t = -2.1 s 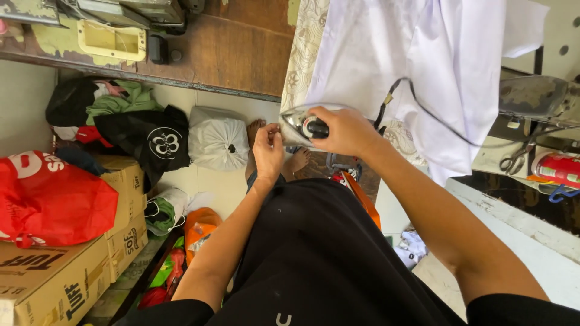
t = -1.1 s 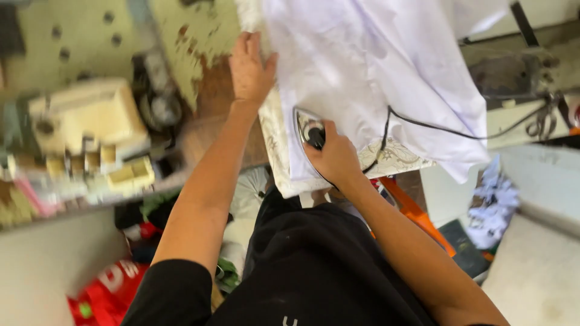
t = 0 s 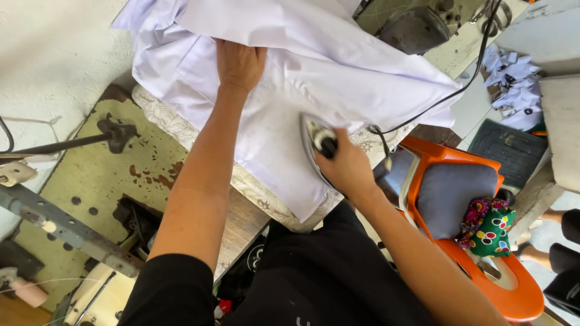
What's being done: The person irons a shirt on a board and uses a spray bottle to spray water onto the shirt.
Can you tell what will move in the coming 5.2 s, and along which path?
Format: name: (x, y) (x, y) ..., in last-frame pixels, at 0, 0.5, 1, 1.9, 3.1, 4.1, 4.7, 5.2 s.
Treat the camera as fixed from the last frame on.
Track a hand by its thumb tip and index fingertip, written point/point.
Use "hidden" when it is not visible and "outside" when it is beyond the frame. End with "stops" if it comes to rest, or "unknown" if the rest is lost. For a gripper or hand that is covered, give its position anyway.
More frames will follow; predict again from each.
chrome iron with black handle: (323, 149) (347, 162) (280, 87) (257, 145) (320, 215) (297, 180) (380, 196) (578, 63)
white shirt: (281, 81) (285, 79) (295, 57) (284, 86) hidden (282, 92) (290, 89) (308, 88)
left hand: (274, 38)/(263, 21) (267, 39)/(262, 31) (240, 32)/(239, 34) (144, 81)/(148, 90) unknown
right hand: (313, 149)/(333, 130) (335, 168)/(354, 149) (268, 80)/(284, 66) (252, 157)/(254, 129) (309, 230)/(310, 200) (294, 191)/(298, 163) (378, 207)/(384, 178) (567, 88)/outside

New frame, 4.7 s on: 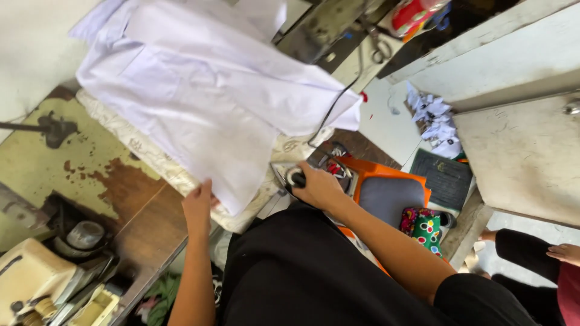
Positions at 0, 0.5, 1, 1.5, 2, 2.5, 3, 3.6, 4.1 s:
chrome iron with black handle: (295, 178) (410, 66) (390, 51) (390, 51) (390, 51) (390, 51) (390, 51) (390, 51) (383, 60)
white shirt: (217, 91) (232, 87) (238, 98) (262, 120) (260, 114) (256, 108) (247, 104) (254, 104) (244, 112)
left hand: (208, 178)/(208, 185) (237, 199)/(235, 202) (242, 206)/(246, 208) (271, 239)/(272, 245) (243, 161)/(241, 162) (235, 104)/(220, 84) (227, 100)/(210, 82) (198, 148)/(178, 130) (198, 169)/(180, 157)
right hand: (292, 186)/(299, 164) (409, 85)/(430, 62) (373, 87)/(391, 87) (406, 114)/(402, 117) (319, 132)/(318, 121) (251, 97)/(269, 74) (248, 156)/(259, 134) (390, 177)/(411, 168) (390, 73)/(399, 59)

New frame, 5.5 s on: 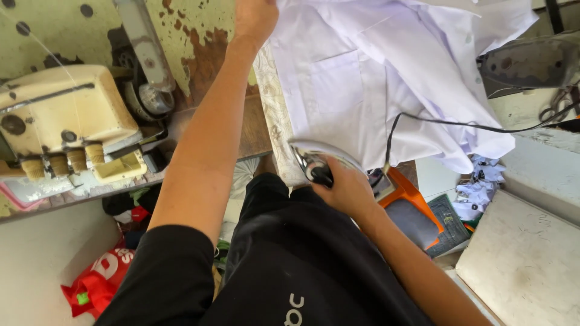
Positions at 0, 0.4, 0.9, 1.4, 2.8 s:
chrome iron with black handle: (322, 167) (353, 89) (375, 88) (398, 88) (369, 67)
white shirt: (385, 81) (394, 65) (404, 68) hidden (407, 44)
left hand: outside (311, 6)/outside (397, 6)/outside unknown
right hand: (309, 181)/(322, 154) (338, 91)/(365, 83) (367, 78)/(386, 84) (389, 78)/(409, 88) (363, 56)/(383, 51)

